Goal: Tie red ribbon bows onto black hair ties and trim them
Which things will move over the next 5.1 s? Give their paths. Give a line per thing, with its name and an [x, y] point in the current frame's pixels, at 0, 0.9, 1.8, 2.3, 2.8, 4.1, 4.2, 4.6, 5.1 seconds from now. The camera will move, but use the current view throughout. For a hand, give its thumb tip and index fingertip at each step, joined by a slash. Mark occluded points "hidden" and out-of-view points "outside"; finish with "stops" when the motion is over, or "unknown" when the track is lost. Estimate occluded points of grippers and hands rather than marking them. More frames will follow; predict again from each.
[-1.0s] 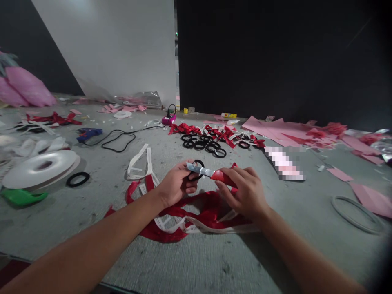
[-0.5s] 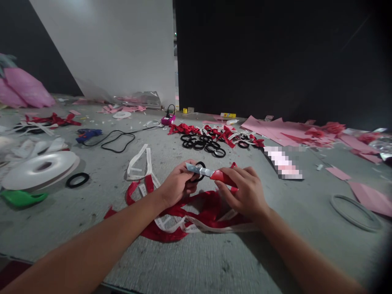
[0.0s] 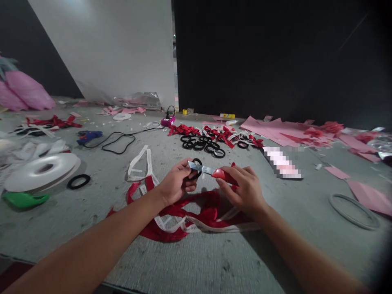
red utility knife: [219, 174] [221, 174] [229, 169] [228, 180] [224, 185] [225, 180] [226, 179] [217, 179] [216, 179]
black hair tie: [196, 168] [196, 170] [199, 173] [208, 176] [203, 180] [203, 182] [201, 181] [191, 170] [192, 171]
left hand: [196, 166]/[191, 170] [198, 168]/[192, 173] [198, 164]/[195, 176] [212, 181]/[212, 184] [211, 180]/[214, 177] [210, 186]/[213, 181] [209, 182]/[211, 181] [201, 171]/[198, 174] [197, 173]/[199, 173]
right hand: [219, 179]/[218, 173] [220, 179]/[219, 173] [226, 174]/[227, 174] [214, 180]/[213, 184] [212, 186]/[212, 192] [213, 181]/[211, 175] [215, 179]/[213, 174] [214, 184]/[213, 177] [213, 183]/[214, 177]

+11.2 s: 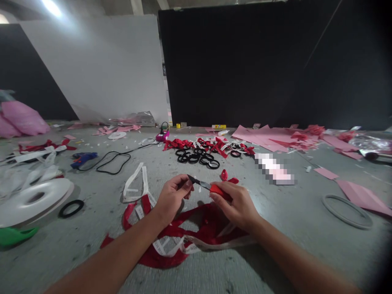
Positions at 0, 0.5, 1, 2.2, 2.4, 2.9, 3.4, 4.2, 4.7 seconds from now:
black hair tie: [186, 183] [186, 183] [186, 183] [187, 182] [190, 188] [191, 189] [189, 190] [186, 182] [190, 188]
left hand: [194, 182]/[194, 185] [194, 182]/[194, 183] [194, 185]/[196, 179] stops
right hand: [212, 194]/[210, 189] [212, 194]/[210, 189] [212, 194]/[210, 188] [213, 192]/[212, 190] [213, 192]/[211, 192] [213, 194]/[211, 190] [214, 194]/[213, 186] [215, 190]/[216, 190] [213, 192]/[213, 180]

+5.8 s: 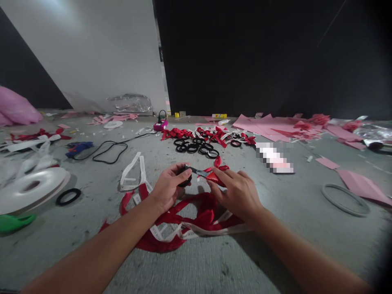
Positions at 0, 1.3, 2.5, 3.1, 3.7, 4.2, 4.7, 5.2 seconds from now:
red utility knife: [213, 177] [213, 178] [220, 180] [217, 191] [215, 192] [217, 190] [216, 190] [213, 180]
black hair tie: [184, 176] [185, 176] [199, 187] [201, 192] [198, 191] [198, 192] [192, 186] [187, 180]
left hand: [192, 171]/[188, 167] [193, 170]/[187, 165] [202, 181]/[205, 181] [206, 187]/[210, 182] [204, 190]/[204, 188] [205, 185]/[204, 185] [206, 188]/[208, 192] [192, 172]/[189, 179]
right hand: [210, 181]/[212, 169] [210, 181]/[211, 169] [211, 182]/[209, 181] [209, 190]/[204, 194] [208, 193]/[203, 192] [208, 191]/[205, 196] [212, 190]/[210, 191] [208, 186]/[209, 183]

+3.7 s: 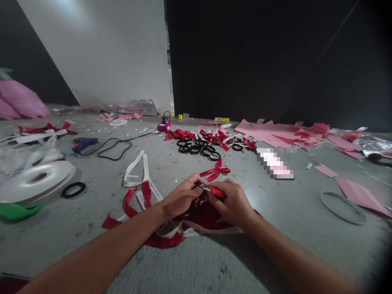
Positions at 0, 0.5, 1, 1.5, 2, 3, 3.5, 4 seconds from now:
red utility knife: [216, 192] [219, 191] [217, 191] [215, 181] stops
black hair tie: [200, 190] [200, 191] [195, 185] [190, 179] [187, 180] stops
left hand: [206, 189]/[206, 188] [208, 185]/[206, 185] [208, 188]/[210, 192] [196, 172]/[192, 178] [191, 171]/[193, 172] [188, 164]/[189, 173] [192, 169]/[190, 173] [189, 171]/[190, 172]
right hand: [210, 193]/[204, 192] [210, 191]/[207, 196] [213, 190]/[212, 191] [210, 186]/[211, 183] [209, 185]/[212, 185] [210, 185]/[214, 178] [212, 182]/[217, 172] [212, 182]/[216, 172]

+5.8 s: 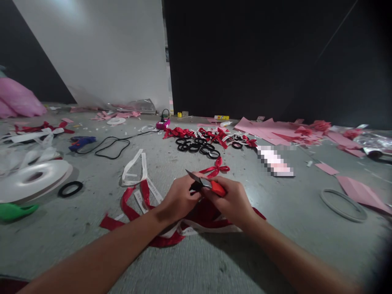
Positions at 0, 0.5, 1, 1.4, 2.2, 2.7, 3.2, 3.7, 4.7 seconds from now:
red utility knife: [216, 188] [220, 182] [227, 170] [227, 170] hidden hidden [247, 175] [229, 184] [222, 182]
black hair tie: [197, 187] [197, 184] [194, 181] [190, 177] [184, 171] [178, 171] [174, 165] [197, 181] [202, 185]
left hand: [202, 191]/[210, 180] [205, 188]/[207, 175] [199, 184]/[202, 172] [198, 180]/[197, 169] [193, 175]/[191, 166] [191, 171]/[188, 165] [185, 161]/[186, 161] [197, 177]/[203, 182] [199, 189]/[198, 180]
right hand: [207, 190]/[204, 187] [210, 187]/[204, 183] [212, 177]/[212, 173] [211, 177]/[212, 174] unknown

